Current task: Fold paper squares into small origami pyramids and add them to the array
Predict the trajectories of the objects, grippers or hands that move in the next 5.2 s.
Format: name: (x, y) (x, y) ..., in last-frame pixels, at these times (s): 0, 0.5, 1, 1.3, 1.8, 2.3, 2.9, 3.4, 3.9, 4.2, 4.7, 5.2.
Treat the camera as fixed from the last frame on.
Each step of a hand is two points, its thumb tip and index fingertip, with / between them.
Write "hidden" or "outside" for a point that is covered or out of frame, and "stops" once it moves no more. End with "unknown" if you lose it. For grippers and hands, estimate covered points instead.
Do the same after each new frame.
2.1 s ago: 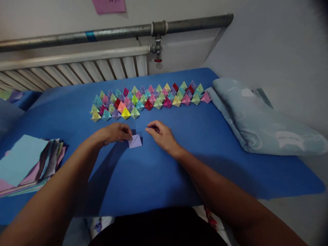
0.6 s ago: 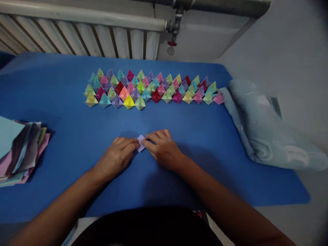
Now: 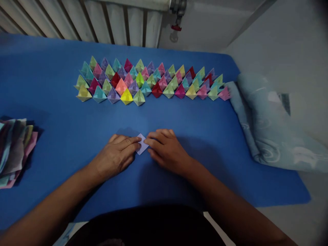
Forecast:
left hand: (134, 151)/(141, 147) (135, 151)/(140, 144) (137, 142)/(142, 135) (139, 138)/(141, 131) (141, 136)/(141, 129) (140, 136)/(140, 127) (138, 136)/(140, 125) (134, 141)/(134, 131) (133, 140)/(135, 131) (132, 139)/(133, 130) (133, 148)/(140, 142) (141, 142)/(140, 142)
right hand: (149, 148)/(142, 143) (148, 147)/(145, 146) (148, 142)/(147, 143) (147, 140)/(148, 143) (148, 140)/(148, 143) (148, 141)/(148, 144) (141, 138)/(136, 139) (141, 138)/(138, 140) (139, 140)/(138, 138) (140, 140)/(138, 138) (140, 141)/(138, 138) (155, 140)/(150, 134)

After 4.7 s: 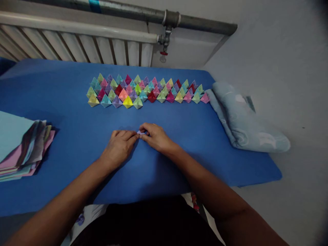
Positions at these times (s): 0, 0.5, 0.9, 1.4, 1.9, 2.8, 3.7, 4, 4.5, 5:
lavender origami paper: (141, 134) (144, 135) (145, 132) (133, 122) (136, 122) (135, 119) (136, 118) (138, 123) (139, 127) (138, 126)
left hand: (135, 140)/(141, 137) (142, 136)/(140, 136) (142, 133)/(143, 135) (133, 123)/(136, 119) (135, 121)/(135, 118) (137, 121)/(132, 115) (139, 121)/(136, 128) (140, 126)/(134, 133) (142, 129)/(133, 135) (141, 128)/(138, 134)
right hand: (140, 135)/(139, 132) (152, 134)/(149, 129) (147, 116)/(144, 114) (137, 119)/(141, 119) (139, 122)/(135, 119) (137, 119)/(138, 126) (139, 118)/(140, 126) (138, 119)/(139, 125) (137, 121)/(140, 127) (137, 120)/(143, 130)

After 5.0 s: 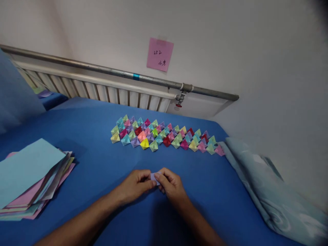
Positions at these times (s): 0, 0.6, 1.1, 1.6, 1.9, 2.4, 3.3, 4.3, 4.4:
lavender origami paper: (155, 178) (156, 182) (156, 185) (152, 182) (151, 187) stops
left hand: (159, 182)/(153, 188) (159, 185)/(149, 190) (158, 179)/(152, 185) (147, 173)/(151, 173) (147, 182)/(149, 187) (149, 187)/(151, 189) (152, 185)/(150, 187) (152, 181)/(147, 182) (152, 181)/(146, 182)
right hand: (156, 172)/(158, 182) (156, 176)/(160, 186) (155, 176)/(160, 186) (154, 183)/(154, 177) (156, 185)/(152, 186) (155, 191)/(153, 190) (156, 187)/(156, 191) (156, 185)/(157, 187) (156, 184)/(157, 188)

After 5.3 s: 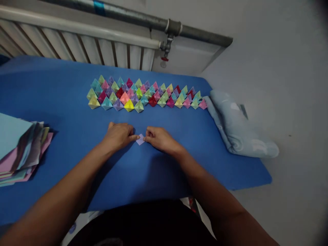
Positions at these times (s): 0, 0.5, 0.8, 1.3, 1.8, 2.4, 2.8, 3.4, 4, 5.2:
lavender origami paper: (140, 139) (139, 139) (140, 140) (140, 138) (141, 140) (144, 132) (143, 130) (147, 127) (145, 133) (146, 139)
left hand: (138, 135)/(130, 137) (136, 137)/(130, 136) (137, 137)/(129, 136) (136, 136)/(128, 136) (140, 138)/(140, 138) (147, 135)/(139, 133) (145, 129)/(141, 130) (147, 129)/(143, 125) (143, 133)/(141, 133) (142, 142)/(144, 141)
right hand: (144, 137)/(147, 138) (140, 139)/(145, 138) (142, 140)/(148, 139) (144, 141)/(150, 139) (147, 140)/(152, 138) (144, 131)/(146, 133) (144, 130)/(146, 130) (146, 129)/(148, 133) (145, 134)/(146, 137) (149, 142)/(146, 140)

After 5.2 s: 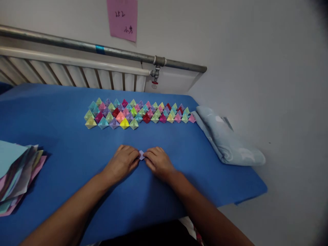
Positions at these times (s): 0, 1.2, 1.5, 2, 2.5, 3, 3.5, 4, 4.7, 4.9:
left hand: (138, 158)/(140, 158) (139, 152)/(137, 156) (138, 152)/(136, 156) (139, 152)/(139, 154) (136, 161)/(138, 155) (135, 162)/(138, 156) (137, 162)/(142, 155) (137, 160)/(142, 155) (134, 163)/(142, 156) (135, 163)/(141, 157)
right hand: (144, 158)/(141, 156) (143, 151)/(146, 155) (143, 150)/(146, 155) (142, 151)/(146, 154) (142, 151)/(146, 154) (142, 151)/(146, 154) (144, 151)/(146, 154) (145, 153)/(145, 152) stops

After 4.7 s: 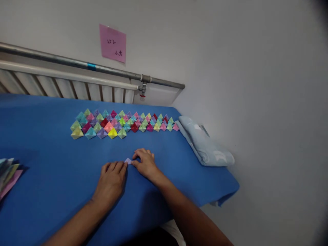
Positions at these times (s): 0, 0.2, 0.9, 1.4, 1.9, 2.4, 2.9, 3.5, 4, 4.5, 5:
lavender origami paper: (128, 161) (128, 163) (127, 163) (131, 164) (122, 143) (123, 145) (124, 143) (123, 143) (126, 144) (125, 149) (123, 148)
left hand: (121, 170)/(129, 164) (122, 170)/(129, 164) (118, 164)/(122, 160) (131, 162)/(128, 163) (124, 141)/(121, 144) (123, 142)/(121, 145) (123, 141)/(122, 142) (123, 142)/(121, 145) (121, 146)/(123, 147) (124, 145)/(125, 145) (120, 142)/(120, 144)
right hand: (131, 161)/(132, 159) (131, 161)/(132, 160) (133, 163)/(131, 161) (136, 145)/(131, 145) (128, 145)/(123, 137) (125, 147)/(125, 141) (126, 144)/(127, 140) (125, 146)/(126, 141) (131, 141)/(128, 140) (127, 145)/(123, 146) (128, 146)/(125, 148)

